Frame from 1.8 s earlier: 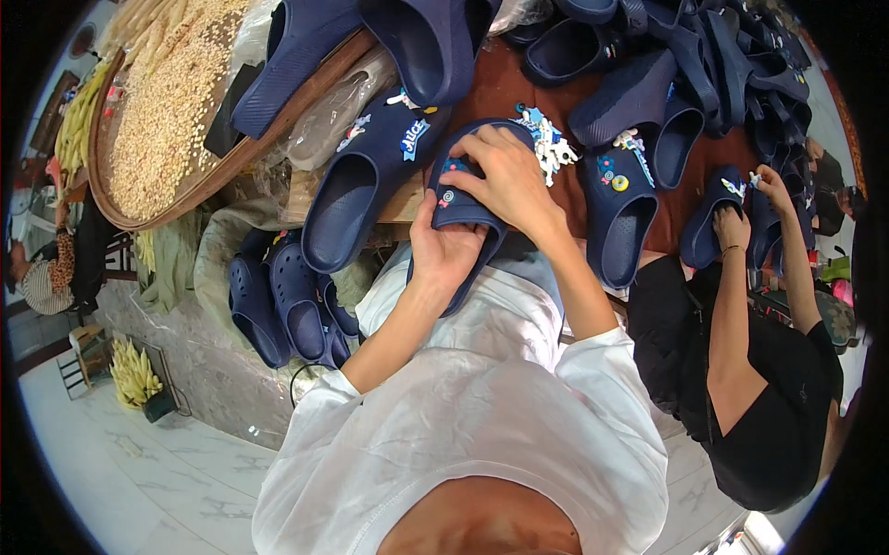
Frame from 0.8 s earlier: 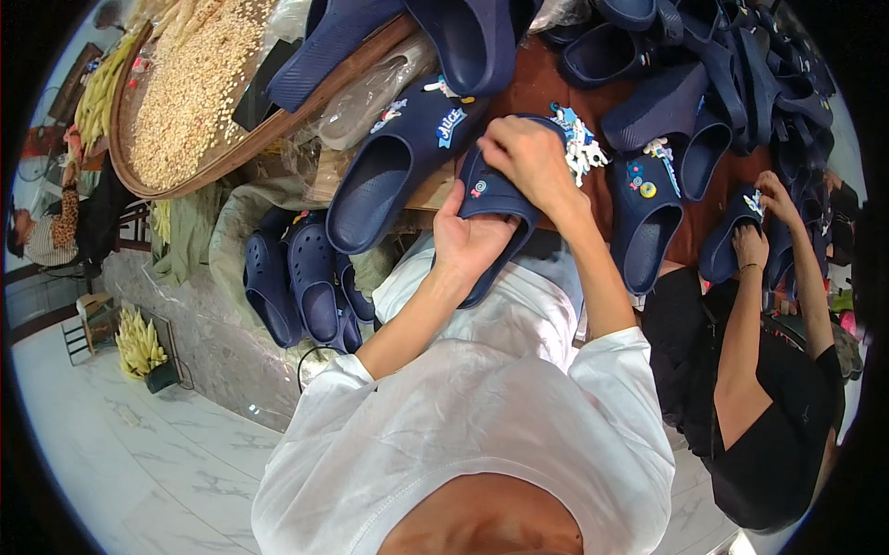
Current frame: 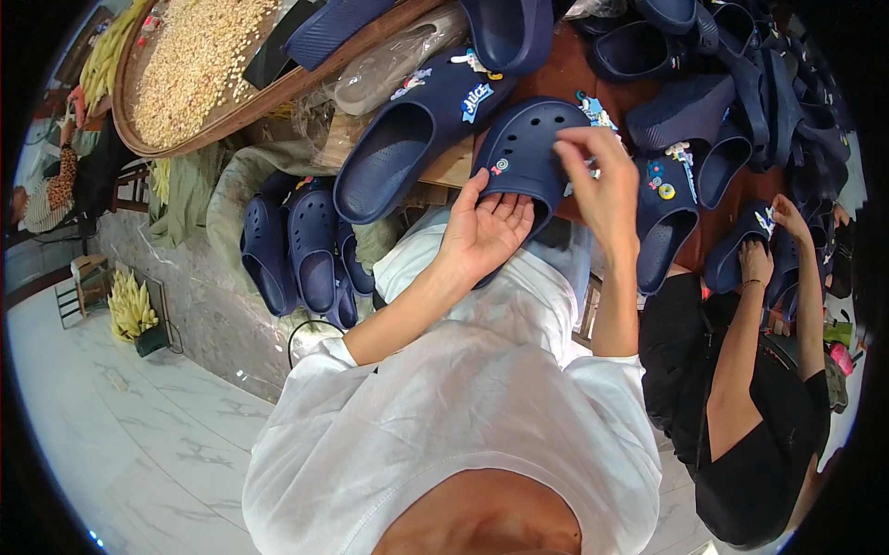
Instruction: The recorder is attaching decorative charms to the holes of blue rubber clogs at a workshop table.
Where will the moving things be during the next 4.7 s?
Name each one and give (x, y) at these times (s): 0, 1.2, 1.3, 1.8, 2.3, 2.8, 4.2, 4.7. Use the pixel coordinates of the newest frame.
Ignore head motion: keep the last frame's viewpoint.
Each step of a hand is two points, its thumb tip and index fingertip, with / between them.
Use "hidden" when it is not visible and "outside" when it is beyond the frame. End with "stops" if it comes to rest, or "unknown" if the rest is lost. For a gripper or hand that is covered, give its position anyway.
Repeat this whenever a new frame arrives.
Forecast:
navy blue rubber clog: (521, 166) (529, 168) (523, 170) (518, 167) (523, 142) (532, 128) (534, 158) (534, 158)
left hand: (483, 168)/(505, 176) (521, 190)/(539, 181) (538, 202)/(546, 180) (552, 188)/(559, 178) (532, 157)/(550, 163) (557, 131)/(567, 138) (724, 3)/outside outside
right hand: (566, 146)/(571, 135) (607, 140)/(614, 135) (607, 141)/(614, 132) (583, 176)/(590, 163) (566, 170)/(591, 143) (601, 151)/(610, 133) (588, 179)/(588, 173) (582, 183)/(584, 172)

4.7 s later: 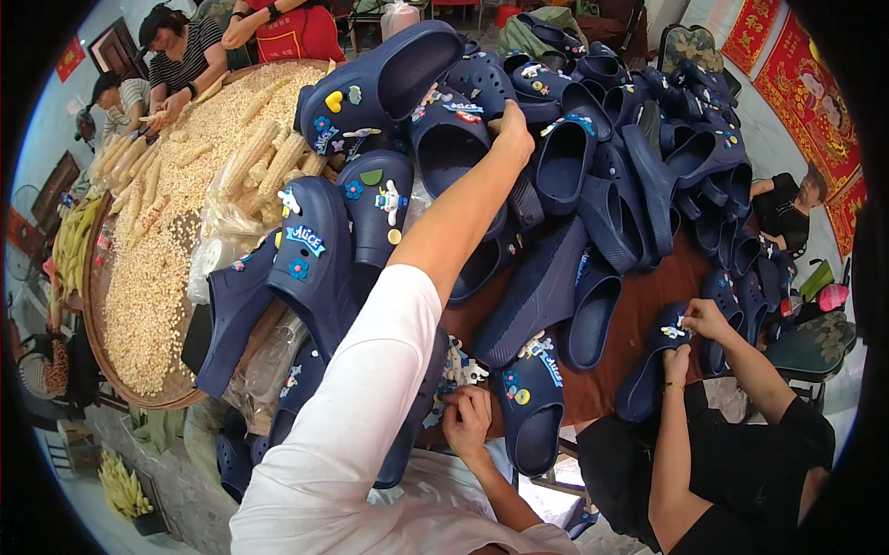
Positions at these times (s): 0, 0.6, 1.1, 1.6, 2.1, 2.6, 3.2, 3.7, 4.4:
navy blue rubber clog: (421, 395) (421, 395) (421, 395) (414, 394) (497, 373) (471, 381) (431, 356) (230, 404) (259, 472)
navy blue rubber clog with checkered charm: (486, 86) (509, 84) (303, 378) (314, 449) (353, 448) (373, 424) (353, 450) stops
left hand: (508, 101)/(498, 122) (481, 45)/(504, 47) (184, 305)/(236, 298) (263, 467)/(287, 443) (343, 458)/(356, 451) (400, 435)/(394, 413) (407, 482)/(351, 416) (218, 484)/(194, 457) (266, 509)/(260, 503)
right hand: (454, 403)/(450, 397) (452, 401)/(447, 401) (450, 402)/(455, 395) (426, 421)/(445, 393) (496, 414)/(497, 385) (484, 422)/(497, 389) (459, 382)/(476, 352) (406, 434)/(395, 421) (444, 421)/(441, 412)

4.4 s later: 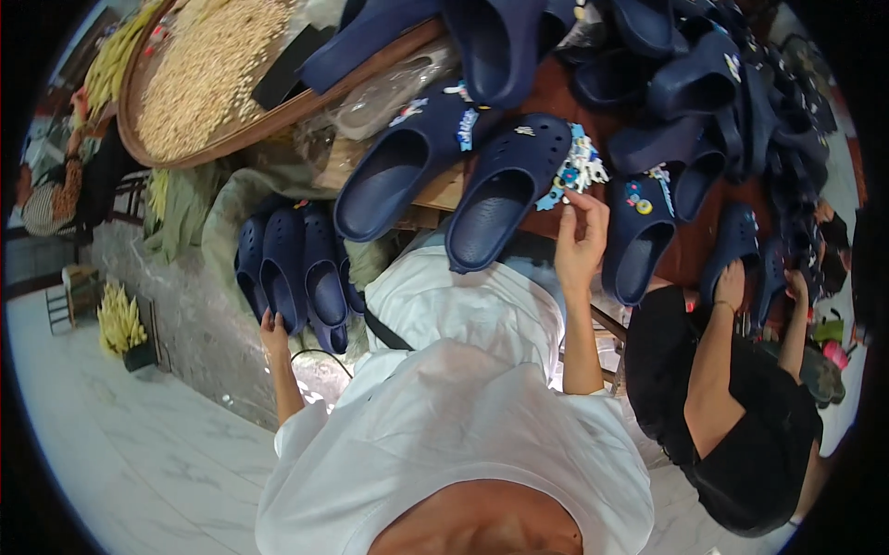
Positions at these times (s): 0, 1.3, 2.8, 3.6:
navy blue rubber clog with checkered charm: (508, 187) (532, 171) (476, 219) (483, 215)
pink and teal round charm: hidden hidden (537, 194) (508, 181)
left hand: (279, 311)/(272, 304) (529, 199)/(533, 181) (506, 256)/(506, 247) (480, 226)/(485, 195)
right hand: (570, 209)/(571, 196) (584, 191)/(588, 187) (538, 194)/(539, 155) (547, 200)/(554, 187)

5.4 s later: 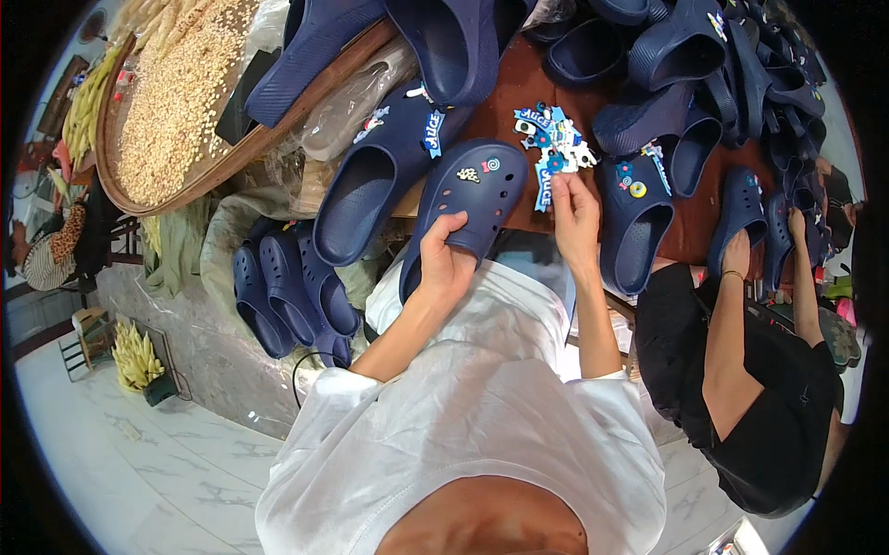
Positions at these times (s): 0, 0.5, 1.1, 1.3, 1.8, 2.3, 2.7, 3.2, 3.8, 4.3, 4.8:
navy blue rubber clog with checkered charm: (465, 208) (469, 207) (468, 207) (467, 209) (475, 200) (471, 203) (466, 214) (453, 222) (446, 218) (451, 223) (462, 210)
blue Alice banner charm: (543, 191) (514, 204) (515, 212) (517, 217) (507, 209) (505, 207) (513, 227) (514, 241) hidden hidden (504, 237)
white rabbit charm: hidden hidden hidden hidden hidden (568, 167) (567, 176) (515, 186) (469, 213) (457, 225) (452, 217)
pink and teal round charm: (490, 165) (499, 162) (503, 165) (508, 167) (497, 160) (495, 163) (514, 182) hidden hidden hidden (513, 197)
left hand: (462, 216)/(465, 186) (461, 198)/(475, 186) (469, 208)/(479, 196) (476, 218)/(484, 204) (465, 215)/(481, 195) (460, 206)/(473, 189) (465, 216)/(470, 210) (453, 217)/(472, 206) (461, 220)/(471, 211) (465, 227)/(461, 213) (444, 214)/(450, 209)
right hand: (552, 181)/(546, 184) (521, 205)/(517, 200) (519, 211)/(522, 206) (520, 214)/(522, 211) (510, 213)/(517, 202) (536, 197)/(548, 186) (559, 184)/(575, 172) (529, 201)/(531, 187) (497, 239)/(483, 227) (485, 241)/(481, 225) (503, 273)/(495, 263)

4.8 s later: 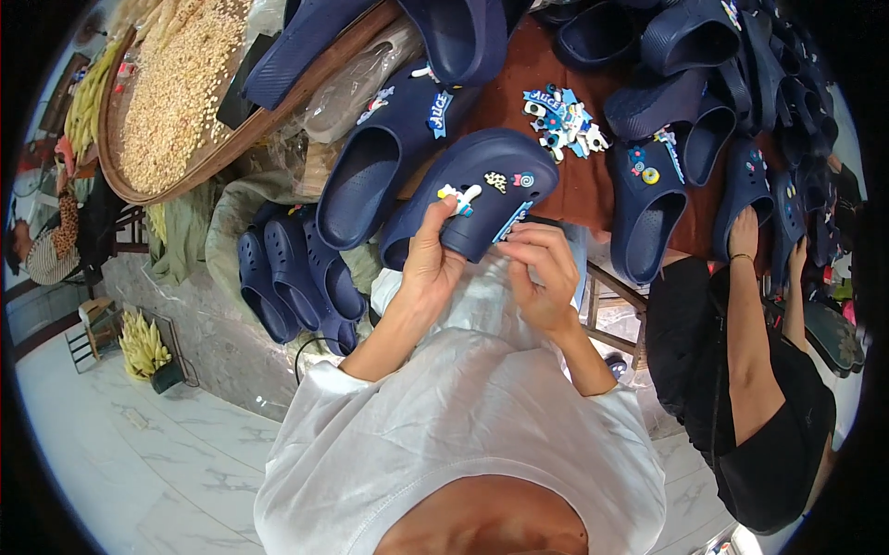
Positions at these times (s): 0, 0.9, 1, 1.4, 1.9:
blue Alice banner charm: (513, 221) (492, 209) stops
white rabbit charm: (460, 198) (438, 189) stops
blue flower charm: (564, 141) (564, 141) (546, 150) (544, 145) (522, 165)
pink and teal round charm: (522, 179) (492, 161) (492, 163) (499, 163) (501, 163)
left hand: (451, 195)/(457, 191) (419, 193)/(443, 184) (418, 195)/(443, 184) (417, 191)/(445, 176) (442, 200)/(454, 177)
right hand: (512, 257)/(503, 247) (556, 171)/(558, 154) (557, 168)/(559, 150) (551, 165)/(555, 152) (539, 188)/(539, 187)

